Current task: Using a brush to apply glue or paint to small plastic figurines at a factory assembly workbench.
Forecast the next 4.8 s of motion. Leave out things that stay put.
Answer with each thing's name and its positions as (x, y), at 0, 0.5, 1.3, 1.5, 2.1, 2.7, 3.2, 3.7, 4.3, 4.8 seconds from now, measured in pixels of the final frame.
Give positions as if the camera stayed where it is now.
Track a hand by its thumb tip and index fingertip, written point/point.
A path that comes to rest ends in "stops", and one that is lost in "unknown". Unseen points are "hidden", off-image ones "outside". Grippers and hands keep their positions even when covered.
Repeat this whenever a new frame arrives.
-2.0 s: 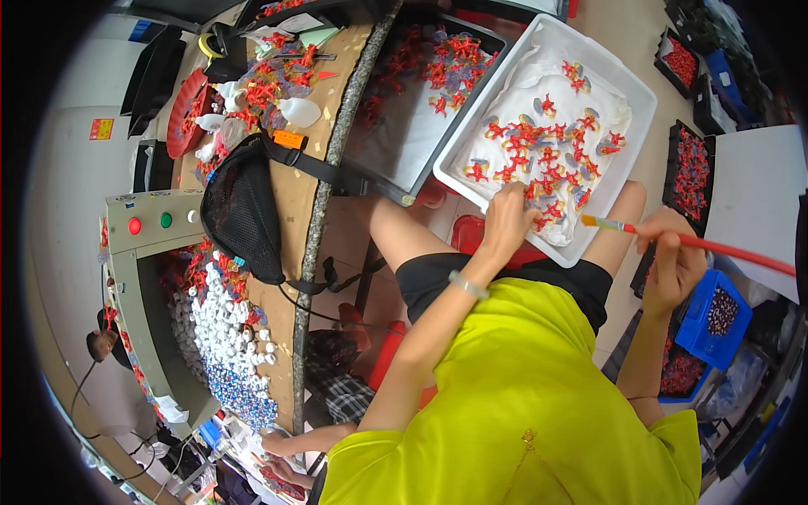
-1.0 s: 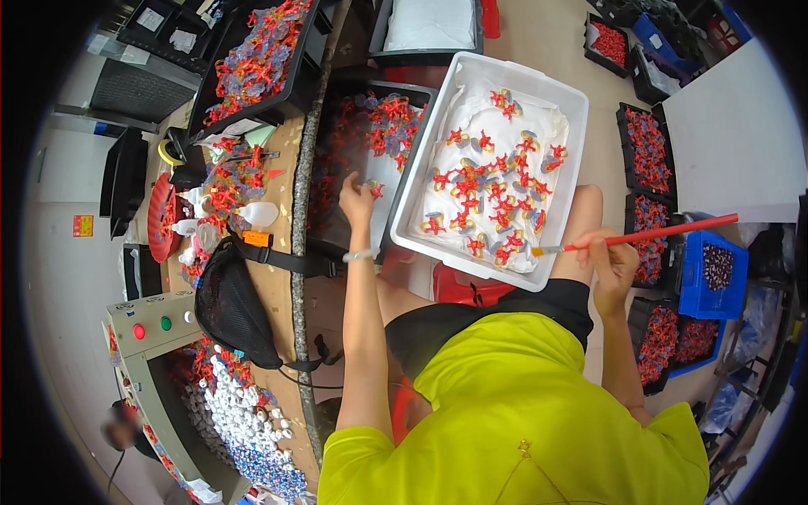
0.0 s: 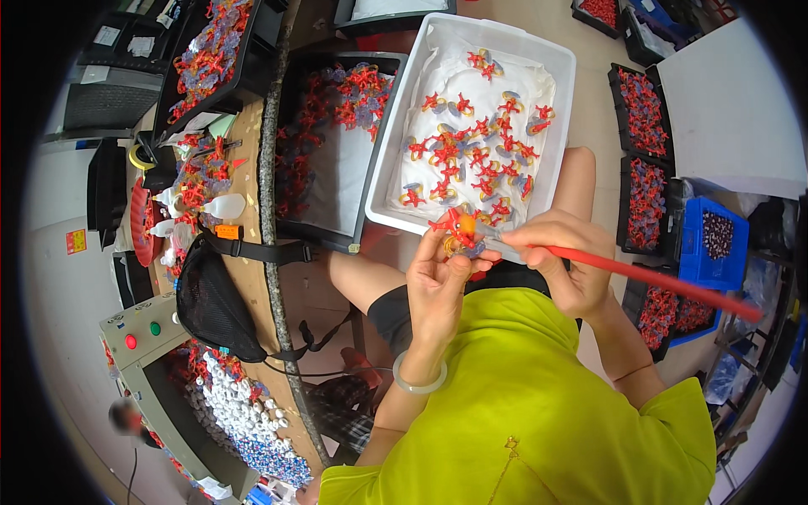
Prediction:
red-handled paintbrush: (609, 265) (634, 246) (627, 250) (623, 243) (613, 245) (617, 178) (597, 218) (632, 294) (662, 226) (686, 247)
red plastic figurine with gray base: (460, 234) (459, 238) (461, 258) (467, 259) (472, 256) (471, 259) (457, 248) (460, 242) hidden hidden
left hand: (465, 253)/(459, 216) (468, 268)/(455, 222) (491, 260)/(443, 245) (482, 263)/(452, 245) (478, 263)/(460, 246) (491, 264)/(455, 244) (485, 286)/(458, 228) (455, 275)/(459, 217) (461, 193)/(437, 164) (378, 130)/(380, 118)
right hand: (524, 248)/(516, 235) (525, 248)/(520, 241) (520, 264)/(521, 266) (504, 259)/(511, 261) (476, 262)/(491, 263) (516, 224)/(516, 227) (565, 207)/(537, 203) (527, 273)/(525, 269) (625, 212)/(603, 212) (639, 232)/(624, 236)

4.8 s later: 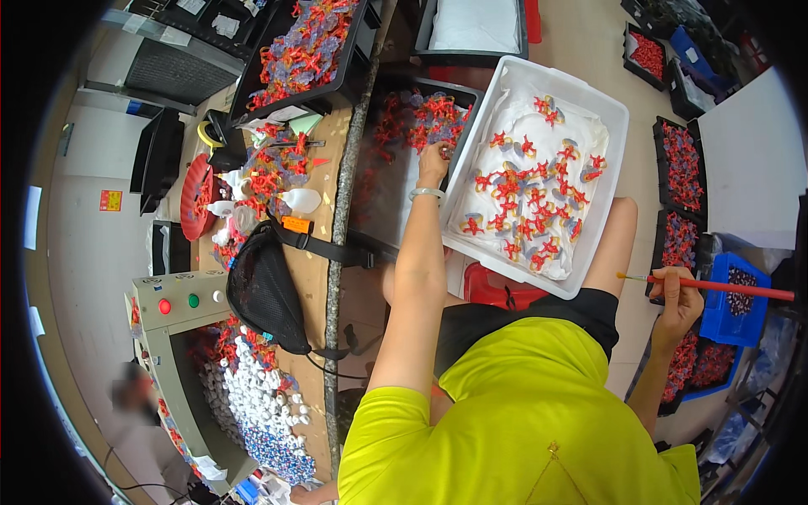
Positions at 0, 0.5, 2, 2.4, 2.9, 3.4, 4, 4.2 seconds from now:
red-handled paintbrush: (710, 285) (688, 264) (640, 313) (662, 291) (598, 300) (599, 299) (605, 283) (599, 283)
red plastic figurine with gray base: (446, 149) (421, 168) (527, 282) (526, 281) (542, 279) (535, 284) (539, 290) (544, 292)
left hand: (444, 158)/(447, 146) (434, 179)/(414, 160) (548, 306)/(518, 253) (530, 307)/(518, 243) (548, 310)/(534, 255) (507, 271)/(523, 274) (518, 278)/(540, 257) (538, 297)/(547, 257)
right hand: (672, 272)/(659, 275) (645, 257)/(632, 260) (572, 287)/(571, 287) (592, 279)/(592, 279) (561, 280)/(571, 282) (555, 278)/(572, 289) (560, 274)/(585, 273) (551, 277)/(575, 275)

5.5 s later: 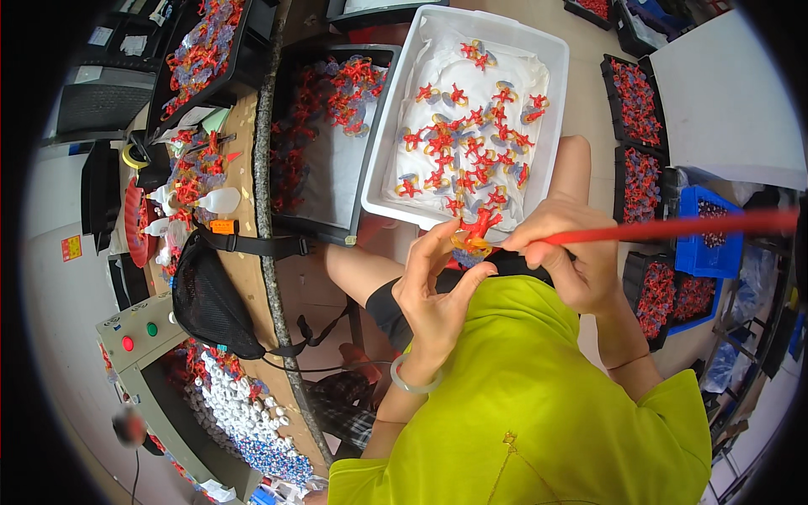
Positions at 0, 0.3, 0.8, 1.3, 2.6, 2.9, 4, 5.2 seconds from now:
red-handled paintbrush: (631, 231) (644, 219) (640, 227) (627, 185) (585, 212) (619, 239) (629, 196) (558, 255)
red plastic figurine with gray base: (476, 236) (483, 239) (483, 237) (499, 234) hidden hidden hidden hidden
red plastic figurine with gray base: hidden hidden hidden hidden (438, 228) (454, 242) (484, 254) (468, 240)
left hand: (493, 264)/(449, 222) (496, 269)/(453, 219) (493, 272)/(452, 213) (502, 263)/(475, 205) (450, 240)/(449, 215) (461, 255)/(457, 228) (486, 279)/(489, 246) (489, 263)/(453, 220)
right hand: (528, 247)/(525, 244) (536, 249)/(527, 244) (550, 250)/(533, 242) (548, 237)/(539, 236) (508, 219)/(493, 219) (517, 240)/(514, 244) (520, 247)/(520, 247) (491, 243)/(505, 229)

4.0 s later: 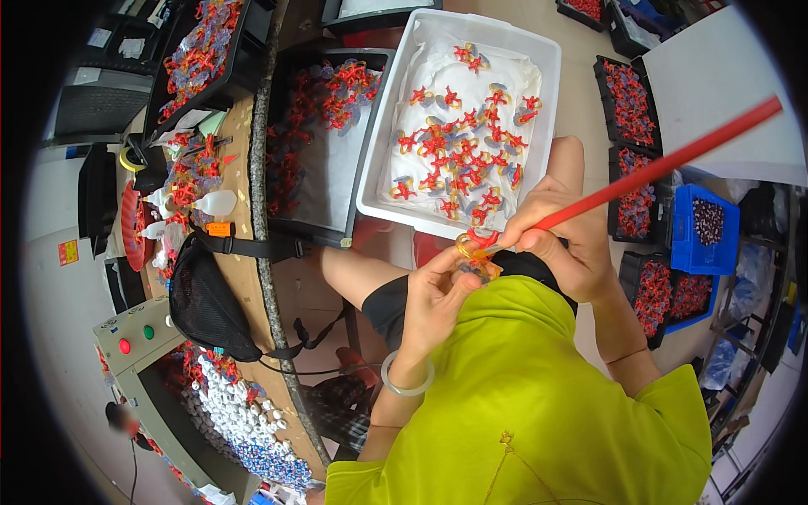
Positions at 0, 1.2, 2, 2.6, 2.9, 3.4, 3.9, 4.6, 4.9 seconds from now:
red-handled paintbrush: (619, 188) (550, 250) (610, 260) (624, 244) (627, 261) (628, 258) (630, 259) (635, 292) (551, 286)
red plastic figurine with gray base: (477, 251) (461, 238) (447, 232) (454, 237) (457, 236) (456, 246) (472, 258) (475, 245) (471, 243)
left hand: (479, 276)/(482, 244) (483, 261)/(446, 219) (463, 263)/(426, 214) (461, 268)/(434, 215) (466, 270)/(439, 214) (485, 269)/(445, 228) (495, 274)/(468, 238) (483, 275)/(449, 220) (481, 266)/(447, 219)
right hand: (511, 241)/(512, 242) (483, 239)/(497, 225) (510, 250)/(499, 232) (518, 249)/(511, 245) (519, 246)/(514, 246) (511, 266)/(515, 258) (507, 271)/(511, 266) (497, 286)/(502, 277) (492, 250)/(497, 243)

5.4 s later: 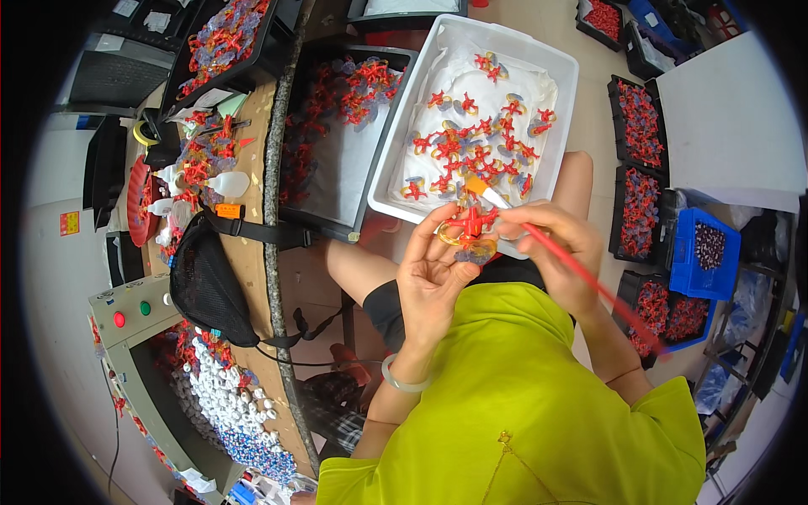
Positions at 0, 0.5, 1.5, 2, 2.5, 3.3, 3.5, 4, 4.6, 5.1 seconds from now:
red-handled paintbrush: (568, 260) (627, 243) (622, 297) (625, 315) (640, 294) (638, 299) (638, 271) (654, 201) (227, 109) (137, 183)
red plastic figurine with gray base: (471, 232) (470, 237) (468, 239) (469, 238) (475, 243) (485, 245) (482, 240) hidden hidden hidden
left hand: (481, 265)/(446, 202) (491, 271)/(456, 217) (489, 271)/(447, 212) (487, 270)/(446, 213) (489, 268)/(449, 212) (487, 264)/(466, 209) (485, 263)/(463, 210) (399, 157)/(383, 137) (340, 121)/(323, 118) (343, 129)/(325, 128)
right hand: (519, 234)/(511, 218) (517, 242)/(517, 236) (503, 276)/(508, 264) (502, 290)/(513, 273) (511, 275)/(518, 265) (521, 263)/(525, 250) (514, 266)/(517, 259) (591, 198)/(593, 191) (209, 144)/(207, 147) (149, 206)/(157, 192)

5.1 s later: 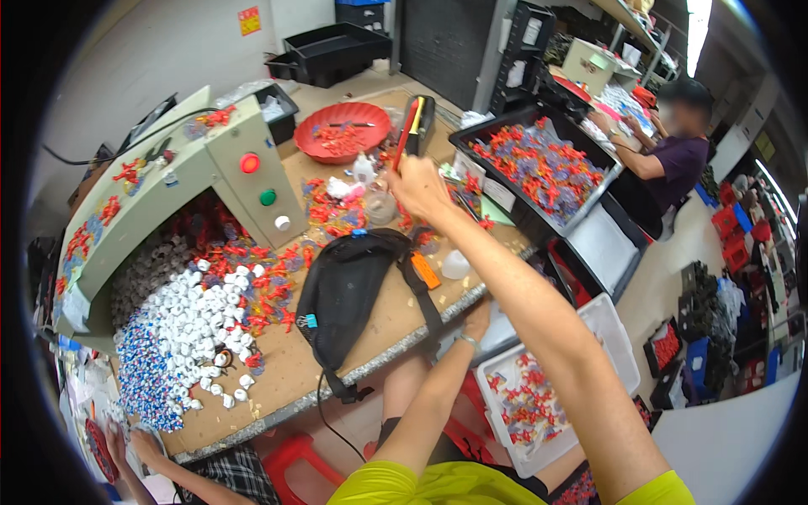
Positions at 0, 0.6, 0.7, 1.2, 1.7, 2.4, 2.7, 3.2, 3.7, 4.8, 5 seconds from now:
red-handled paintbrush: (401, 149) (629, 443) (624, 450) (637, 473) (654, 471) (653, 472) (656, 472) (662, 468) (661, 459) (628, 503) outside
red plastic figurine with gray base: hidden (510, 327) (538, 372) (558, 451) (562, 461) (565, 463) (562, 465) (568, 460) (570, 457) stops
left hand: (481, 292)/(475, 279) (520, 334)/(512, 316) (541, 385)/(540, 358) (550, 457)/(563, 434) (559, 462)/(565, 449) (565, 465)/(566, 450) (562, 467)/(563, 453) (568, 454)/(570, 446) (569, 462)/(571, 439) (571, 456)/(573, 431) (573, 467)/(574, 436)
right hand: (386, 176)/(397, 178) (621, 423)/(622, 411) (616, 434)/(614, 423) (605, 464)/(601, 463) (625, 477)/(610, 475) (627, 477)/(610, 476) (634, 472)/(614, 474) (638, 470)/(620, 469) (635, 467)/(617, 466) (599, 469)/(607, 470) (604, 470)/(610, 472)

